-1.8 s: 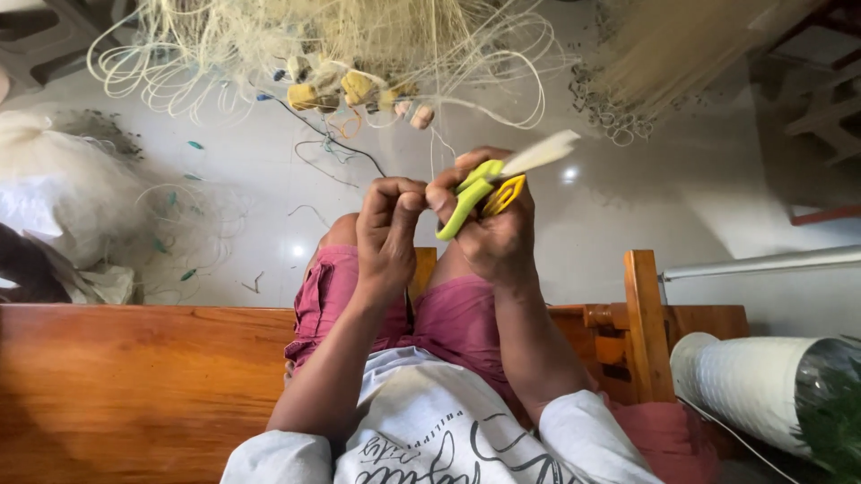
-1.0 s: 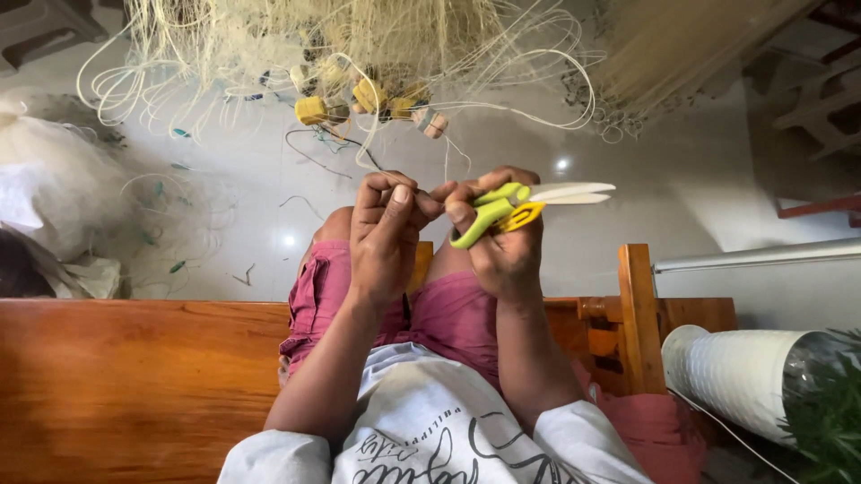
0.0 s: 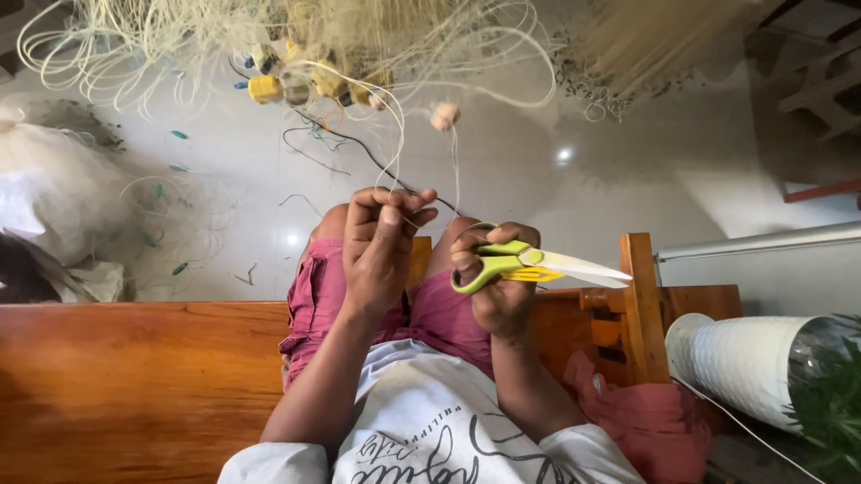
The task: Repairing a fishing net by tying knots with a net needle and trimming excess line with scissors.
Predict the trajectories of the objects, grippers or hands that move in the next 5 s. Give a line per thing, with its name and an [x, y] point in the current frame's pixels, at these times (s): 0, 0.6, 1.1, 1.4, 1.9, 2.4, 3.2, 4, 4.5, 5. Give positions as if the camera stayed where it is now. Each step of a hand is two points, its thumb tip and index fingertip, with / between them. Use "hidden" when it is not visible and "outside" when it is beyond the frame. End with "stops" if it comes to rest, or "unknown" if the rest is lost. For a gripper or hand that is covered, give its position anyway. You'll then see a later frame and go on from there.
green-handled scissors: [527, 258] [516, 273] [480, 266] [428, 292] [418, 278] [413, 269] [434, 125] [596, 145] [625, 131] [659, 102]
yellow net needle: [530, 274] [518, 291] [481, 284] [456, 287] [450, 262] [449, 252] [439, 153] [590, 178] [617, 167] [647, 135]
pale nylon fishing net with floats: [307, 40] [306, 31] [290, 35] [285, 46] [288, 53] [283, 50] [296, 26] [335, 14] outside [325, 14]
left hand: [394, 211]/[394, 202] [413, 241]/[421, 242] [367, 232]/[374, 239] [321, 256]/[322, 266] [319, 265]/[323, 273] [332, 265]/[331, 275] [342, 277]/[346, 276] [322, 99]/[425, 160] [310, 70]/[338, 43] [259, 135]/[279, 106]
right hand: [457, 253]/[496, 236] [439, 253]/[484, 243] [416, 277]/[444, 244] [427, 326]/[403, 290] [429, 311]/[391, 284] [425, 300]/[390, 271] [403, 144]/[409, 131] [529, 149]/[570, 136] [558, 141]/[591, 127] [598, 102]/[630, 93]

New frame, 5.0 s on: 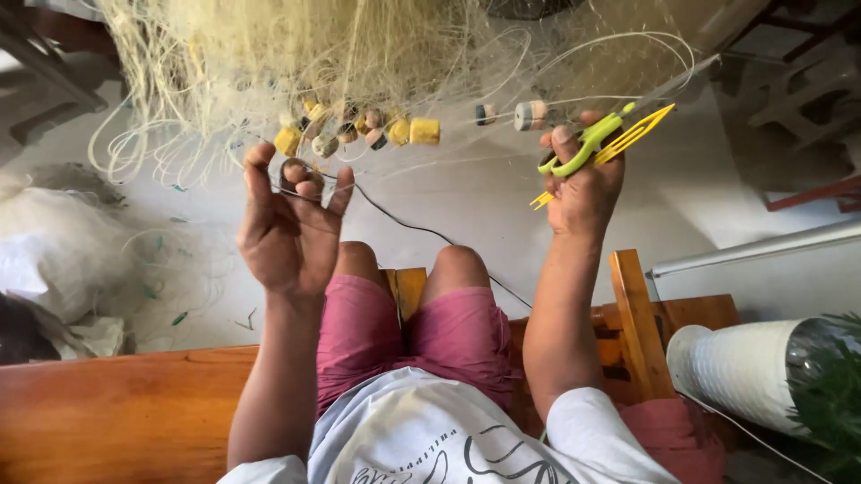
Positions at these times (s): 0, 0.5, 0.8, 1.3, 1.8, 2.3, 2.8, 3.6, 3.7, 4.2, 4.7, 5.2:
green-handled scissors: [612, 124] [646, 116] [616, 121] [535, 129] [470, 220] [373, 228] [396, 226] [419, 233] [425, 228] [435, 225] [422, 229] [420, 230]
yellow net needle: [605, 153] [642, 151] [617, 152] [542, 154] [486, 234] [402, 227] [421, 233] [444, 243] [450, 239] [450, 242] [440, 248] [438, 250]
pale nylon fishing net with floats: [309, 70] [316, 62] [323, 61] [312, 72] [287, 85] [274, 99] [276, 99] [305, 89] [310, 88] [305, 93] [282, 92] [275, 96]
left hand: [255, 175]/[272, 149] [431, 204]/[434, 173] [373, 192]/[379, 192] [364, 209]/[347, 213] [320, 242]/[301, 244] [337, 256]/[318, 254] [347, 262]/[325, 270] [350, 262]/[331, 266] [348, 262]/[330, 266] [346, 268]/[325, 270] [347, 271]/[325, 273] [350, 271]/[328, 276]
right hand: [559, 128]/[586, 118] [599, 126]/[621, 108] [567, 132]/[591, 113] [492, 149]/[514, 124] [437, 240]/[450, 208] [348, 248]/[354, 206] [360, 245]/[372, 214] [382, 243]/[399, 217] [392, 237]/[408, 212] [441, 231]/[428, 204] [441, 233]/[418, 207] [436, 234]/[416, 205]

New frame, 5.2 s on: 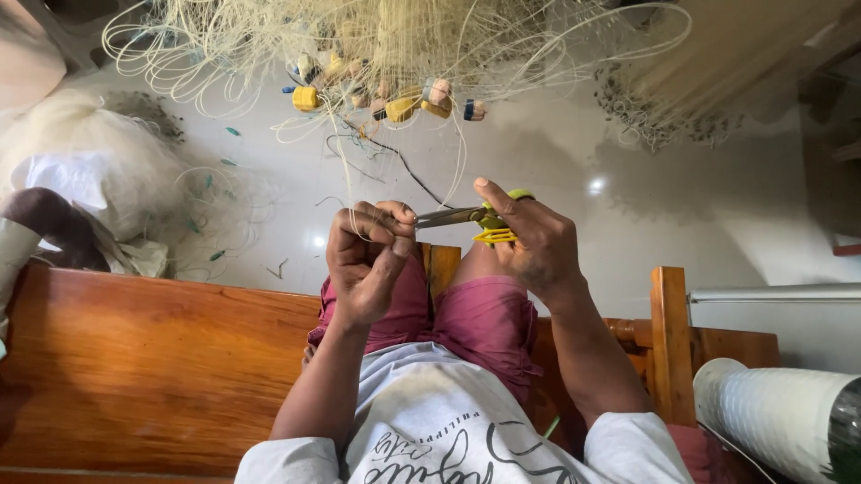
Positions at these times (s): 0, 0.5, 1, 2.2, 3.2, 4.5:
green-handled scissors: [479, 212] [481, 216] [505, 144] [651, 188] [650, 187] [464, 207]
yellow net needle: [494, 235] [496, 238] [506, 164] [631, 206] [628, 207] [491, 229]
pale nylon fishing net with floats: [366, 48] [383, 56] [397, 41] [411, 22] [419, 30] [371, 41]
left hand: [407, 242]/[386, 243] [406, 245]/[387, 247] [361, 221]/[344, 210] [449, 162]/[457, 161] [419, 186]/[433, 196] [392, 189]/[373, 211]
right hand: [494, 219]/[481, 186] [488, 225]/[485, 192] [473, 162]/[480, 146] [590, 170]/[631, 161] [588, 174]/[625, 159] [476, 241]/[451, 185]

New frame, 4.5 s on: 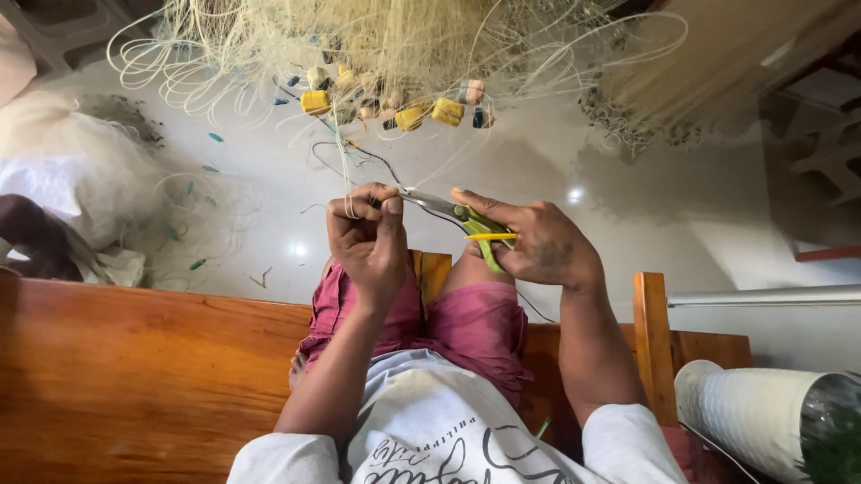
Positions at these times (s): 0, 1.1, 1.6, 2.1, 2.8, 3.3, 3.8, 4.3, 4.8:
green-handled scissors: [464, 215] [474, 220] [467, 227] [458, 225] [435, 229] [435, 229] [438, 226] [436, 228] [454, 224]
yellow net needle: [491, 237] [499, 243] [493, 248] [484, 248] [463, 251] [465, 250] [470, 248] [469, 250] [482, 244]
pale nylon fishing net with floats: [377, 54] [384, 62] [375, 59] [356, 62] [352, 70] [357, 69] [376, 61] [381, 69] [386, 76]
left hand: [395, 197]/[375, 219] [365, 197]/[349, 219] [353, 190]/[336, 224] [343, 206]/[324, 231] [350, 221]/[328, 246] [362, 220]/[339, 244] [367, 218]/[342, 241] [366, 218]/[342, 241] [368, 227]/[362, 234]
right hand: [476, 248]/[452, 194] [483, 257]/[462, 199] [478, 263]/[456, 207] [466, 260]/[443, 203] [449, 265]/[416, 207] [451, 265]/[415, 207] [456, 259]/[420, 207] [455, 259]/[417, 209] [451, 254]/[432, 200]

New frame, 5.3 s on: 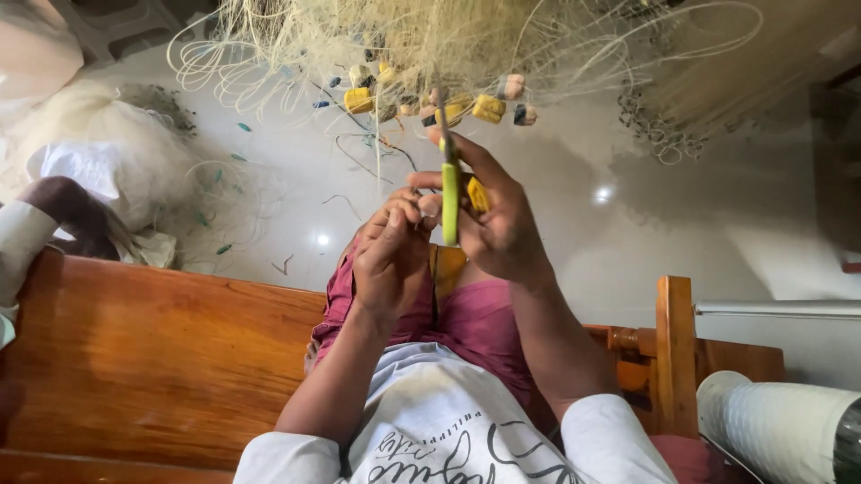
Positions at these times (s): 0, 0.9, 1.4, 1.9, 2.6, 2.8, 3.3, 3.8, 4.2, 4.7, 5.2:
green-handled scissors: [449, 177] [514, 162] [505, 206] [504, 211] [506, 206] [505, 205] [474, 244] [453, 343] [480, 265] [585, 139] [639, 164]
yellow net needle: [476, 195] [536, 191] [523, 236] [523, 240] [525, 237] [523, 235] [482, 254] [458, 338] [493, 272] [572, 172] [612, 200]
pale nylon fishing net with floats: [424, 54] [412, 27] [396, 39] [386, 38] [396, 34] [410, 36] [413, 31] [410, 29] [391, 24] [368, 22] [388, 24]
left hand: [396, 210]/[414, 220] [440, 187]/[434, 177] [426, 194]/[420, 188] [430, 201]/[421, 199] [432, 196]/[427, 197] [427, 196]/[419, 196] [341, 192]/[336, 184] [335, 157]/[331, 180] [372, 182]/[383, 199] [414, 180]/[405, 200] [445, 181]/[413, 198]
right hand: [427, 202]/[439, 128] [464, 182]/[507, 132] [502, 221]/[499, 187] [503, 224]/[496, 187] [506, 220]/[498, 180] [506, 218]/[499, 181] [473, 264]/[469, 227] [476, 355]/[452, 332] [454, 275]/[469, 249] [521, 142]/[563, 126] [563, 165]/[612, 150]

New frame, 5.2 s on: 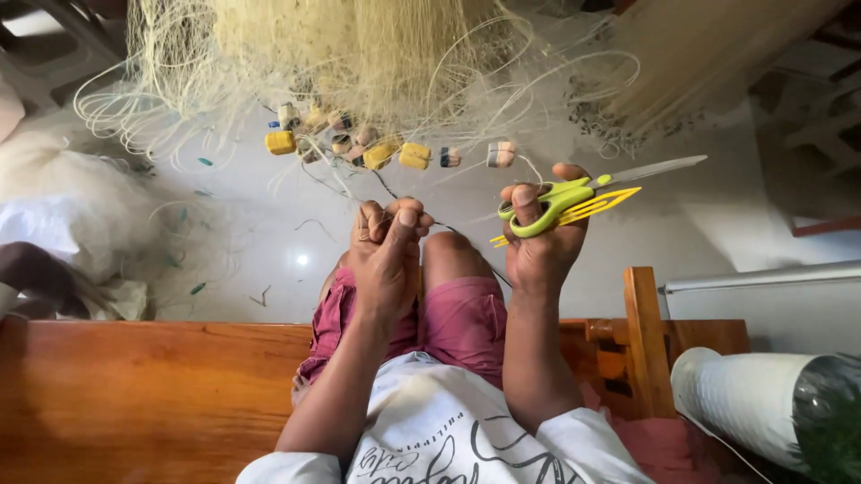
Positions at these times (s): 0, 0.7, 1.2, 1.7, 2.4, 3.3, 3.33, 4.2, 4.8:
green-handled scissors: [585, 187] [587, 185] [547, 182] [464, 210] [473, 221] [438, 354] stops
yellow net needle: [568, 216] [568, 216] [538, 211] [476, 229] [481, 240] [457, 277] [458, 270] [493, 222] [613, 227]
pale nylon fishing net with floats: [336, 74] [359, 75] [360, 71] [335, 73] [327, 70] [358, 49] [357, 48] [357, 54] [330, 70]
left hand: [410, 214]/[382, 233] [404, 210]/[390, 223] [413, 202]/[375, 250] [396, 212]/[363, 258] [391, 212]/[356, 247] [328, 197]/[317, 183] [326, 200]/[315, 187] [452, 263]/[420, 217] [419, 242]/[386, 211]
right hand: [519, 188]/[562, 170] [510, 192]/[553, 166] [483, 196]/[524, 161] [480, 217]/[459, 185] [475, 240]/[465, 195] [456, 297]/[452, 278] [462, 290]/[458, 274] [499, 223]/[493, 201] [638, 235]/[617, 206]

